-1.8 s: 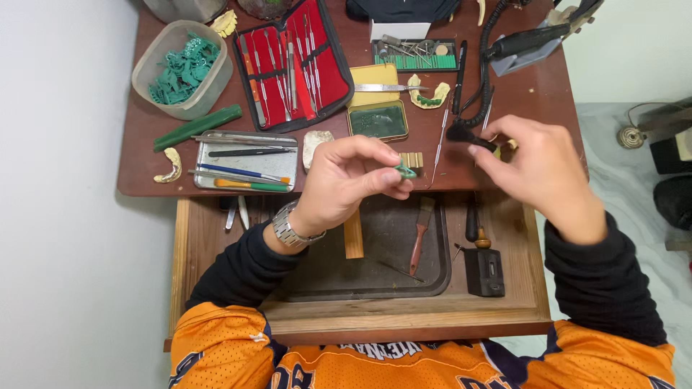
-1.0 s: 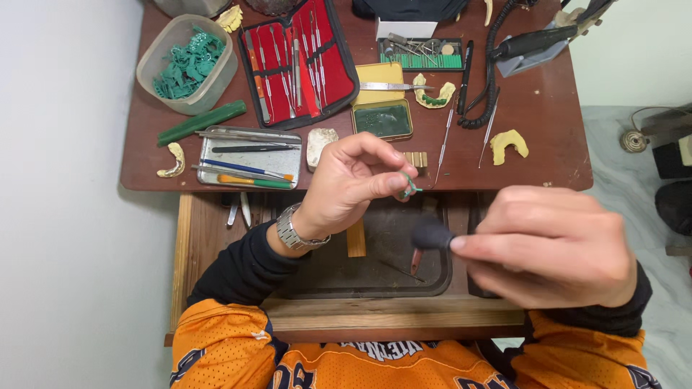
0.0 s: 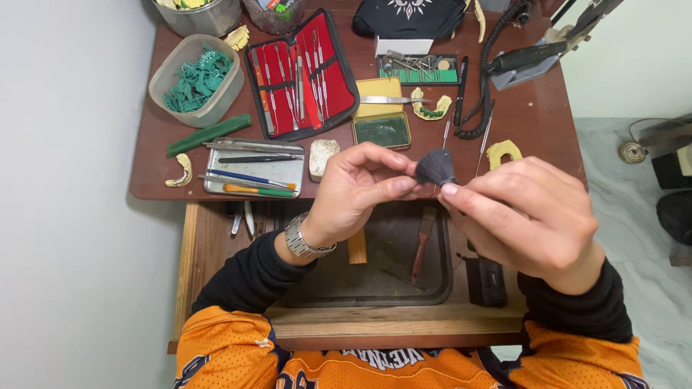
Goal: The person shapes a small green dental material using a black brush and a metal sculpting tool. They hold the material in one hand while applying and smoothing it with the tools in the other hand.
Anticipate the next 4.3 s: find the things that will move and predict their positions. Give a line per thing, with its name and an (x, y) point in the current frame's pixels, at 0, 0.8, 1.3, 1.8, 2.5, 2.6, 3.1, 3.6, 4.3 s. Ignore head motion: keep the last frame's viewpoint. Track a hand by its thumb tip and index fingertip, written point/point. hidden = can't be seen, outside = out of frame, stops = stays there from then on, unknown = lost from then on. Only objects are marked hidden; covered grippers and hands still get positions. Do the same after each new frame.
small green wax piece: (406, 197) (407, 194) (405, 199) (408, 214) (404, 202) (403, 200) (401, 207) (399, 202) (395, 198)
black dusting brush: (441, 175) (427, 234) (443, 211) (453, 185) (428, 209) (414, 227) (426, 234) (424, 232) (412, 248)
left hand: (408, 186)/(401, 168) (405, 180)/(415, 141) (407, 185)/(422, 147) (413, 207)/(430, 171) (403, 190)/(423, 137) (404, 191)/(423, 140) (406, 194)/(427, 153) (403, 187)/(424, 153) (400, 186)/(407, 153)
right hand: (445, 197)/(451, 191) (442, 258)/(439, 242) (441, 230)/(452, 221) (456, 200)/(470, 195) (434, 231)/(438, 225) (428, 255)/(425, 242) (438, 265)/(431, 249) (435, 266)/(434, 248) (422, 274)/(421, 261)

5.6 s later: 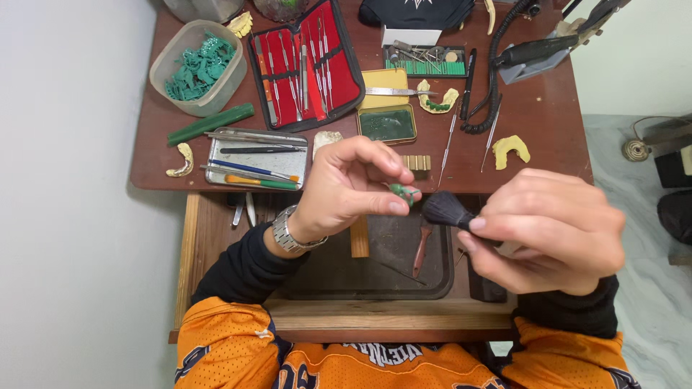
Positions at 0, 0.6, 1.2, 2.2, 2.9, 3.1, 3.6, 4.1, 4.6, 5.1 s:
small green wax piece: (403, 193) (401, 197) (409, 197) (414, 192) (414, 193) (413, 189) (414, 196) (411, 199) (415, 203) (419, 208)
black dusting brush: (458, 216) (438, 213) (442, 228) (432, 224) (479, 217) (481, 209) (455, 201) (443, 213) (436, 221) (462, 200)
left hand: (402, 213)/(393, 175) (404, 213)/(393, 185) (408, 208)/(400, 183) (409, 189)/(412, 179) (404, 195)/(413, 176) (405, 193)/(417, 169) (407, 197)/(423, 179) (406, 200)/(424, 184) (409, 205)/(425, 188) (410, 210)/(424, 194)
right hand: (456, 224)/(478, 224) (446, 230)/(457, 228) (447, 247)/(462, 245) (440, 256)/(445, 243) (484, 234)/(503, 225) (486, 226)/(506, 218) (458, 222)/(475, 216) (447, 238)/(462, 224) (447, 253)/(450, 243) (449, 226)/(475, 225)

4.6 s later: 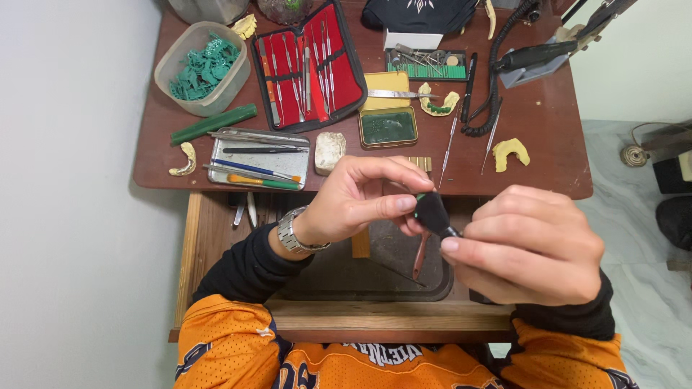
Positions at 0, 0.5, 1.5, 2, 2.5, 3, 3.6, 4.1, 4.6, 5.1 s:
small green wax piece: (417, 203) (421, 208) (420, 218) (424, 227) (424, 220) (423, 219) (423, 209) (419, 211) (422, 200) (419, 202)
black dusting brush: (439, 220) (464, 200) (451, 213) (457, 223) (467, 218) (464, 217) (452, 228) (460, 211) (461, 217) (452, 219)
left hand: (411, 204)/(427, 188) (412, 210)/(427, 194) (413, 213)/(425, 198) (413, 226)/(421, 204) (413, 223)/(423, 202) (413, 222)/(425, 203) (416, 212)/(425, 191) (409, 213)/(424, 197) (415, 212)/(421, 195) (412, 216)/(414, 198)
right hand: (449, 251)/(452, 242) (452, 225)/(477, 224) (446, 248)/(459, 232) (451, 258)/(476, 243) (475, 249)/(483, 236) (478, 243)/(483, 230) (468, 247)/(471, 247) (458, 229)/(489, 224) (451, 247)/(477, 236) (446, 242)/(472, 233)

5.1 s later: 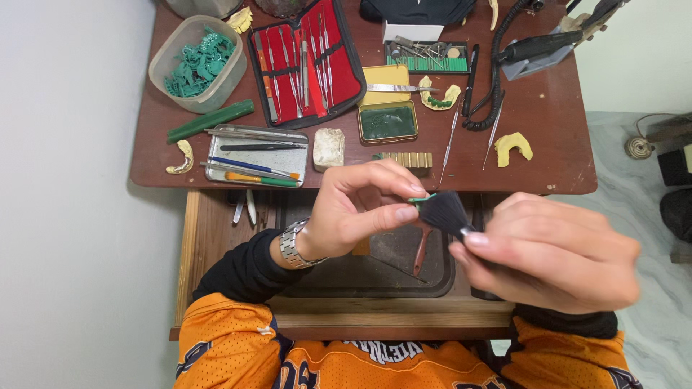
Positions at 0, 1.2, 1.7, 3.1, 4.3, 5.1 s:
small green wax piece: (419, 201) (432, 231) (432, 235) (409, 191) (404, 191) (403, 221)
black dusting brush: (453, 219) (442, 213) (441, 214) hidden (529, 108) (529, 108)
metal sculpting tool: (493, 133) (493, 133) (493, 133) (493, 133) hidden (535, 254)
left hand: (412, 215)/(414, 197) (416, 238)/(429, 213) (417, 240)/(428, 218) (399, 204)/(401, 176) (394, 204)/(394, 176) (393, 239)/(398, 204)
right hand: (447, 243)/(474, 234) (444, 227)/(454, 217) (440, 233)/(453, 223) (514, 118)/(515, 112) (485, 147)/(492, 157) (503, 267)/(557, 253)

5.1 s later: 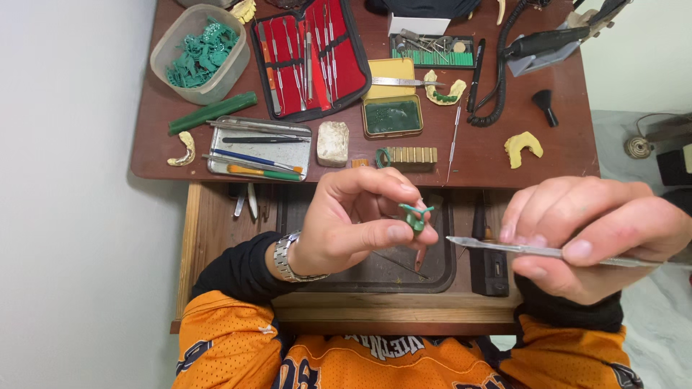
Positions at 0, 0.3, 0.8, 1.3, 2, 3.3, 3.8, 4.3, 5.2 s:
small green wax piece: (415, 217) (413, 219) (419, 230) stops
metal sculpting tool: (551, 252) (527, 270) (529, 275) (529, 272) (531, 277) (532, 274) (531, 270) (535, 269) (530, 271)
left hand: (405, 236)/(410, 200) (402, 232)/(405, 200) (406, 248)/(406, 214) (407, 248)/(409, 213) (410, 255)/(411, 223) (408, 242)/(411, 209) (409, 248)/(406, 214) (412, 254)/(406, 227) (412, 258)/(403, 236)
right hand: (516, 265)/(574, 251) (476, 271)/(495, 255) (469, 268)/(480, 260) (469, 262)/(485, 257) (468, 269)/(483, 261) (469, 266)/(481, 262) (472, 259)/(487, 254) (474, 256)/(487, 251) (478, 260)/(490, 255)

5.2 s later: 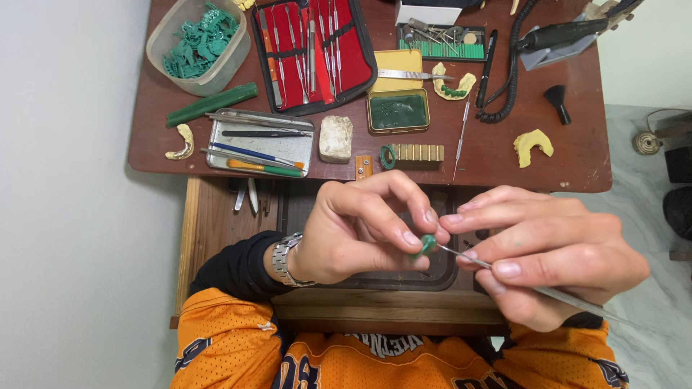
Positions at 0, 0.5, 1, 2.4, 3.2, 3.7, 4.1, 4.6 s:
small green wax piece: (425, 245) (432, 246) (427, 241) (428, 243) (461, 206) (437, 199) (423, 200) (437, 218)
metal sculpting tool: (546, 291) (545, 299) (544, 298) (527, 279) (559, 242) (536, 238) (535, 226) (544, 241)
left hand: (419, 271)/(411, 250) (418, 268)/(406, 246) (420, 262)/(400, 244) (423, 262)/(413, 232) (416, 189)/(416, 141) (434, 212)/(432, 193) (417, 215)/(411, 199) (419, 223)/(421, 197)
right hand: (489, 274)/(503, 271) (476, 272)/(488, 271) (476, 266)/(496, 268) (448, 261)/(484, 254) (470, 218)/(510, 208) (441, 211)/(477, 203) (447, 180)/(478, 191) (458, 229)/(496, 223)

